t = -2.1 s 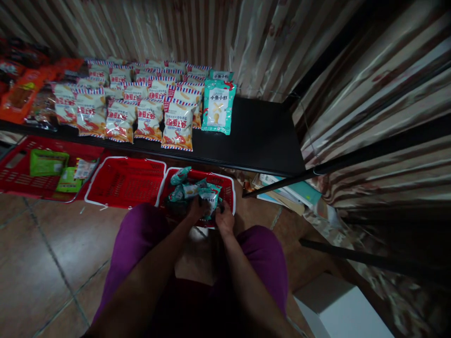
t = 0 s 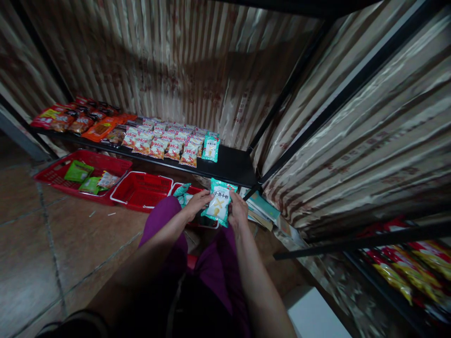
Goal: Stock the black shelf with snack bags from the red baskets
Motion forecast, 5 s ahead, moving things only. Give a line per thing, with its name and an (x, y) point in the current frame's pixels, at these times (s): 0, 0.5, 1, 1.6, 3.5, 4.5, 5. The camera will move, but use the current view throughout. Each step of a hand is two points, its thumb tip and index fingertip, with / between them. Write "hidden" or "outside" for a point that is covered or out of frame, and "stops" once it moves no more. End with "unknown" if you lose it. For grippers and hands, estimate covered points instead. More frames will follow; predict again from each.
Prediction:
teal snack bag: (219, 202) (210, 192) (213, 192) (218, 189) (219, 201) (212, 192) (214, 191)
left hand: (216, 196)/(215, 195) (209, 191)/(208, 192) (213, 197)/(211, 194) (209, 196)/(203, 190) (217, 198)/(215, 199) (210, 197)/(206, 195) (213, 203)/(210, 192)
right hand: (229, 190)/(229, 191) (217, 199)/(217, 196) (217, 200)/(220, 198) (220, 202)/(224, 195) (231, 191)/(231, 193) (218, 204)/(220, 202) (218, 210)/(217, 192)

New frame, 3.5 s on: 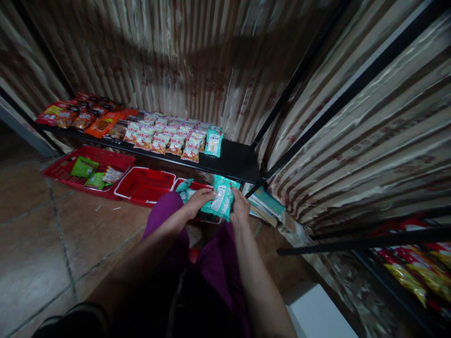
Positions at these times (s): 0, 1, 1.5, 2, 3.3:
teal snack bag: (221, 197) (214, 188) (215, 187) (215, 187) (223, 165)
left hand: (218, 194)/(216, 195) (211, 194)/(208, 191) (214, 199)/(211, 188) (217, 202)/(216, 191) (214, 170)/(213, 165)
right hand: (233, 187)/(234, 189) (220, 201)/(222, 198) (220, 207)/(218, 188) (221, 198)/(220, 191) (223, 171)/(225, 168)

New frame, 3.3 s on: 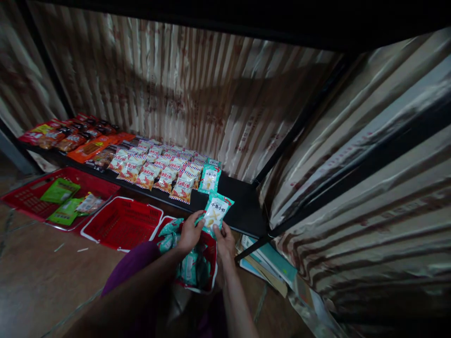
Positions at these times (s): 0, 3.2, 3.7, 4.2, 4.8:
teal snack bag: (216, 213) (204, 191) (204, 191) (204, 191) (208, 187)

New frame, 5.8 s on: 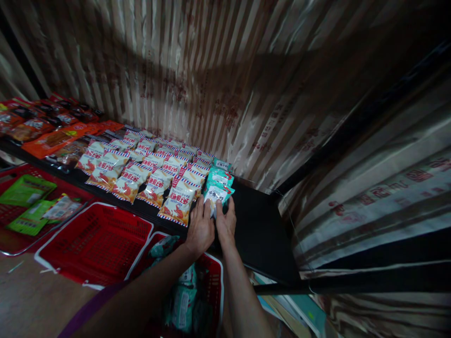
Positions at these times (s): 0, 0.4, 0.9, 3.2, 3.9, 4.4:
teal snack bag: (217, 195) (217, 196) (216, 197) (208, 215) stops
teal snack bag: hidden hidden hidden (198, 323) outside outside
left hand: (209, 218)/(209, 201) (209, 217)/(209, 200) (209, 218)/(209, 200) (195, 303)/(191, 280) outside unknown
right hand: (220, 201)/(229, 196) (219, 202)/(227, 198) (217, 202)/(226, 197) outside/(215, 323) outside outside

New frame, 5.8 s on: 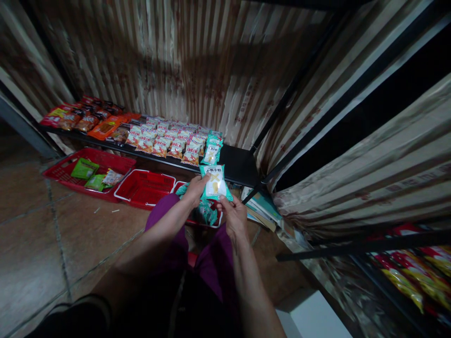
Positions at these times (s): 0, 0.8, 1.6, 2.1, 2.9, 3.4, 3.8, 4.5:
teal snack bag: (215, 183) (218, 181) (215, 180) (217, 193) (221, 196) (218, 195) (212, 183) (215, 183)
left hand: (212, 173)/(212, 179) (212, 177)/(209, 170) (214, 172)/(213, 174) (217, 182)/(217, 184) (221, 192)/(221, 189) (219, 192)/(217, 190) (213, 182)/(212, 183) (215, 188)/(213, 184)
right hand: (220, 195)/(222, 194) (224, 196)/(228, 189) (212, 208)/(207, 196) unknown

